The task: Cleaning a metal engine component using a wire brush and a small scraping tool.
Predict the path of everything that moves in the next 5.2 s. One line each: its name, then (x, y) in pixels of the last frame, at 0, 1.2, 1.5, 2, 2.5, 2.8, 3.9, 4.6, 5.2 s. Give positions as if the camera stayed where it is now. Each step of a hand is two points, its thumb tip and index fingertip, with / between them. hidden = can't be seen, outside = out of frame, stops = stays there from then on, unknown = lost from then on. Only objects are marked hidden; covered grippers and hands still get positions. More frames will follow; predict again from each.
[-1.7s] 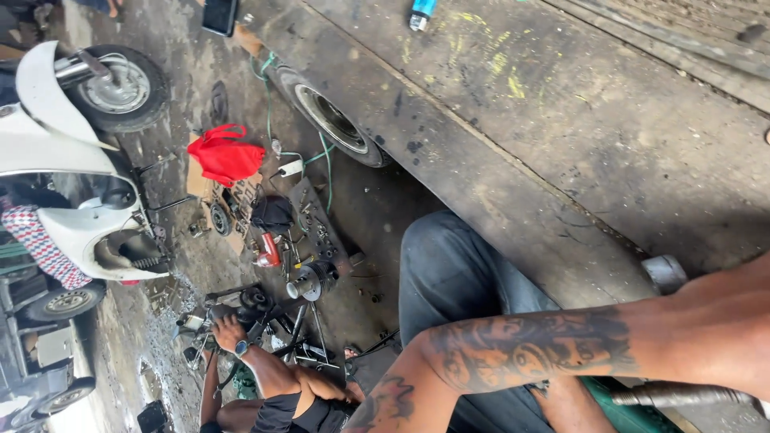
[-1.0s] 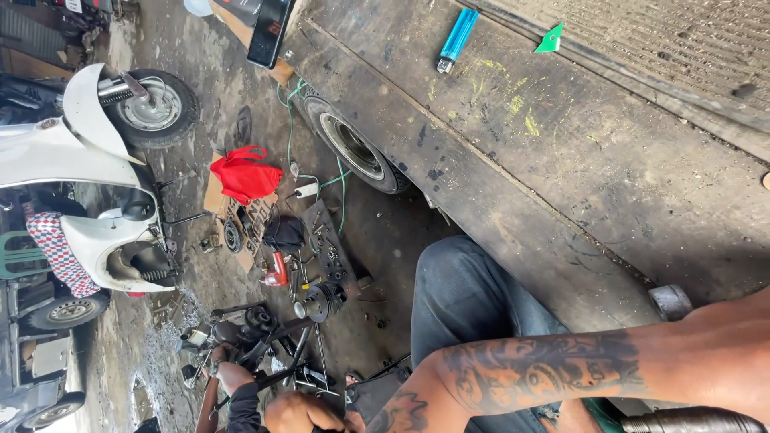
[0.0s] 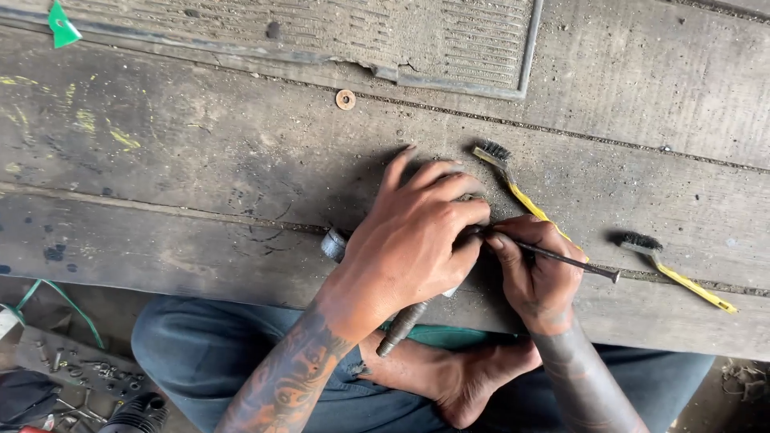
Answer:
gray metal engine component with shaft: (421, 274) (431, 265) (439, 261) (437, 263) (438, 262) (436, 261) (441, 264) stops
long steel nail: (553, 255) (554, 237) (551, 241) (550, 240) (557, 243) (554, 242) (553, 228) (586, 224) (544, 239)
right hand: (495, 233)/(506, 231) (502, 221)/(504, 223) (500, 232)/(499, 233) (501, 226)/(505, 226) (506, 227)/(508, 231) (497, 229)/(500, 231) (502, 224)/(499, 233) (543, 215)/(533, 228) (493, 233)/(496, 230)

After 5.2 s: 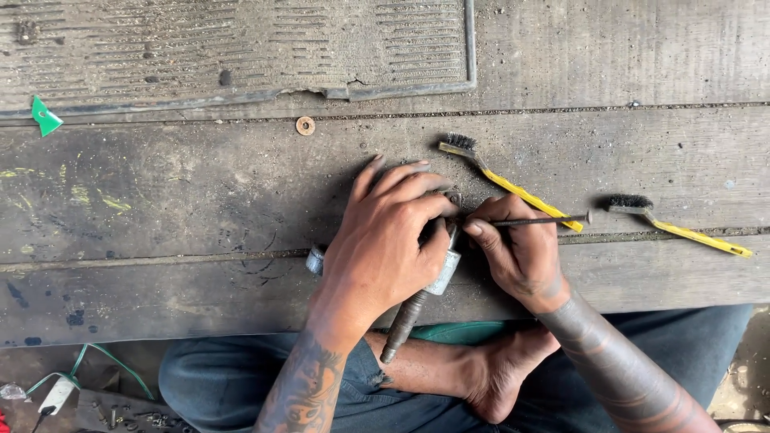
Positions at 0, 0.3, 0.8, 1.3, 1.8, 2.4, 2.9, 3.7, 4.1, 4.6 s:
gray metal engine component with shaft: (426, 265) (426, 266) (424, 264) (423, 273) (426, 300) (415, 291) (421, 288) (405, 271) (434, 331) (537, 415)
long steel nail: (529, 221) (524, 225) (517, 252) (514, 254) (656, 374) (498, 363) (582, 309) (606, 323) stops
yellow-handled wire brush: (679, 230) (679, 230) (679, 230) (679, 230) (679, 230) (679, 230) (679, 230) (672, 222) (716, 391) (657, 338)
left hand: (444, 225)/(456, 214) (441, 227)/(448, 219) (437, 223)/(450, 210) (436, 240)/(454, 232) (382, 305)/(350, 275) (380, 294)/(340, 268) (378, 305)/(337, 266) (410, 321)/(356, 265) (419, 371)/(393, 321) outside/(493, 384)
right hand: (472, 226)/(477, 221) (477, 213)/(488, 212) (468, 218)/(478, 216) (464, 219)/(472, 212) (586, 298)/(559, 297) (504, 303)/(507, 293) (566, 275)/(570, 257) (704, 251)/(720, 242) (685, 428)/(655, 399) (671, 382)/(647, 362)

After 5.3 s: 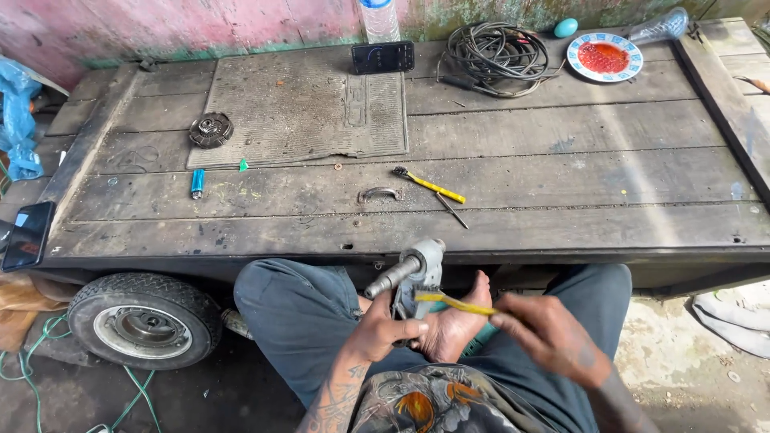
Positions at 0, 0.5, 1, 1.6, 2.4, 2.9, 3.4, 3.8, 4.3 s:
gray metal engine component with shaft: (416, 277) (417, 305) (432, 310) (439, 311) (426, 305) (413, 298) (411, 301) (412, 300) (414, 307)
yellow-handled wire brush: (467, 307) (494, 289) (483, 339) (497, 330) (492, 339) (471, 334) (480, 339) (471, 342) (475, 347)
left hand: (425, 328)/(434, 306) (405, 352)/(432, 311) (387, 316)/(462, 297) (398, 307)/(473, 299) (413, 300)/(460, 317) (402, 301)/(442, 275) (408, 316)/(438, 274) (414, 323)/(437, 269) (422, 334)/(442, 291)
right hand: (500, 314)/(517, 327) (522, 310)/(530, 325) (518, 346)/(519, 351) (522, 362)/(528, 363) (527, 352)/(524, 341) (499, 353)/(518, 363) (500, 366)/(505, 359) (482, 365)/(478, 354) (495, 353)/(486, 361)

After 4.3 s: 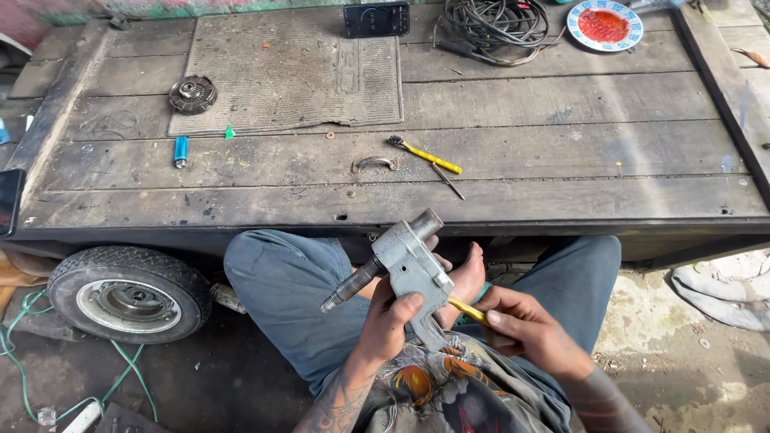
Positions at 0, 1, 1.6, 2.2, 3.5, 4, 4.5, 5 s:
gray metal engine component with shaft: (410, 271) (403, 268) (375, 259) (364, 264) (411, 313) (414, 293) (395, 234) (397, 203)
yellow-handled wire brush: (469, 310) (469, 307) (470, 306) (567, 233) (500, 295) (531, 214) (544, 195) (544, 195)
yellow-handled wire brush: (425, 155) (425, 155) (425, 155) (425, 155) (425, 155) (425, 155) (425, 155) (432, 137)
left hand: (419, 296)/(438, 255) (415, 296)/(417, 267) (370, 267)/(398, 249) (357, 278)/(386, 250) (419, 357)/(459, 278) (427, 326)/(433, 304) (419, 244)/(394, 254) (413, 200)/(386, 214)
right hand: (489, 316)/(480, 324) (475, 326)/(473, 302) (501, 332)/(490, 307) (578, 264)/(573, 248) (526, 293)/(511, 278) (546, 226)/(538, 217) (492, 186)/(487, 163) (451, 164)/(455, 160)

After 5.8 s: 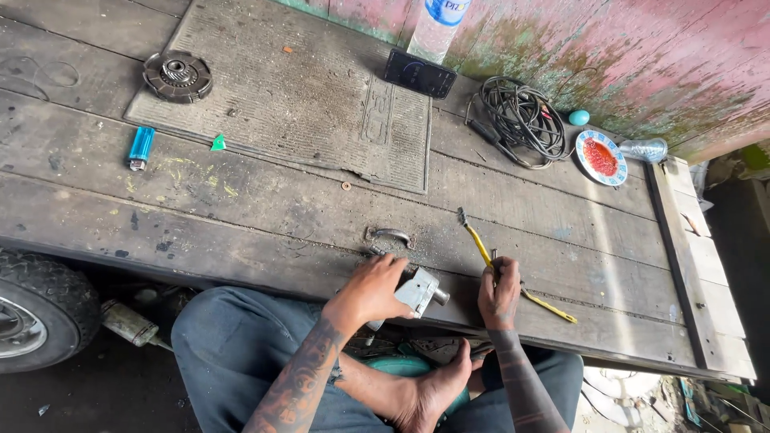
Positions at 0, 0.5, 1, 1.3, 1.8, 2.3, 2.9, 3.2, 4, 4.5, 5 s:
yellow-handled wire brush: (479, 244) (473, 285) (454, 312) (462, 319) (473, 315) (470, 316) (455, 320) (445, 328) (462, 313) (439, 308) (439, 314)
left hand: (416, 316)/(404, 265) (400, 321)/(405, 257) (396, 325)/(403, 257) (396, 326)/(404, 257) (396, 327)/(406, 258) (397, 326)/(408, 256) (397, 326)/(408, 257) (397, 326)/(408, 256) (399, 327)/(408, 259) stops
right hand: (491, 270)/(496, 265) (484, 316)/(481, 298) (471, 336)/(456, 310) (479, 346)/(467, 317) (489, 344)/(473, 320) (486, 344)/(471, 319) (475, 346)/(461, 324) (473, 349)/(460, 323) (484, 346)/(467, 320) (463, 341)/(453, 316) (471, 345)/(458, 321)

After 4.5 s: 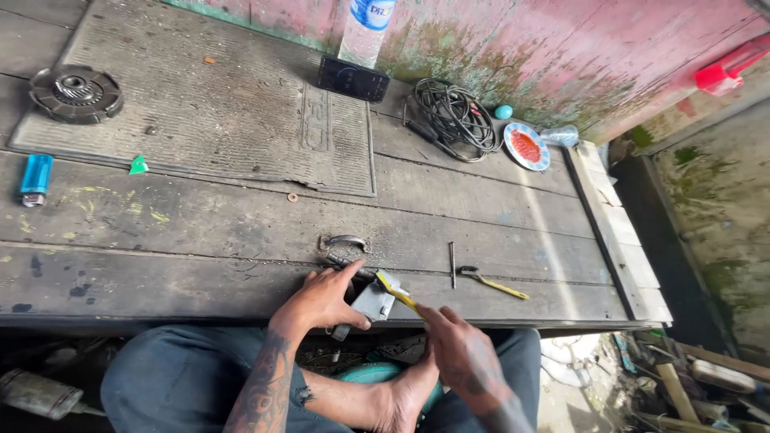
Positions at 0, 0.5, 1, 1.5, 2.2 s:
yellow-handled wire brush: (404, 298) (411, 306) (404, 290) (413, 302) (473, 250)
left hand: (366, 329)/(365, 260) (369, 331)/(367, 258) (367, 326)/(368, 258) (365, 326)/(367, 258) (309, 231)/(288, 210)
right hand: (430, 330)/(417, 308) (439, 334)/(423, 313) (430, 322)/(415, 300) (436, 324)/(422, 306) (486, 261)/(483, 254)

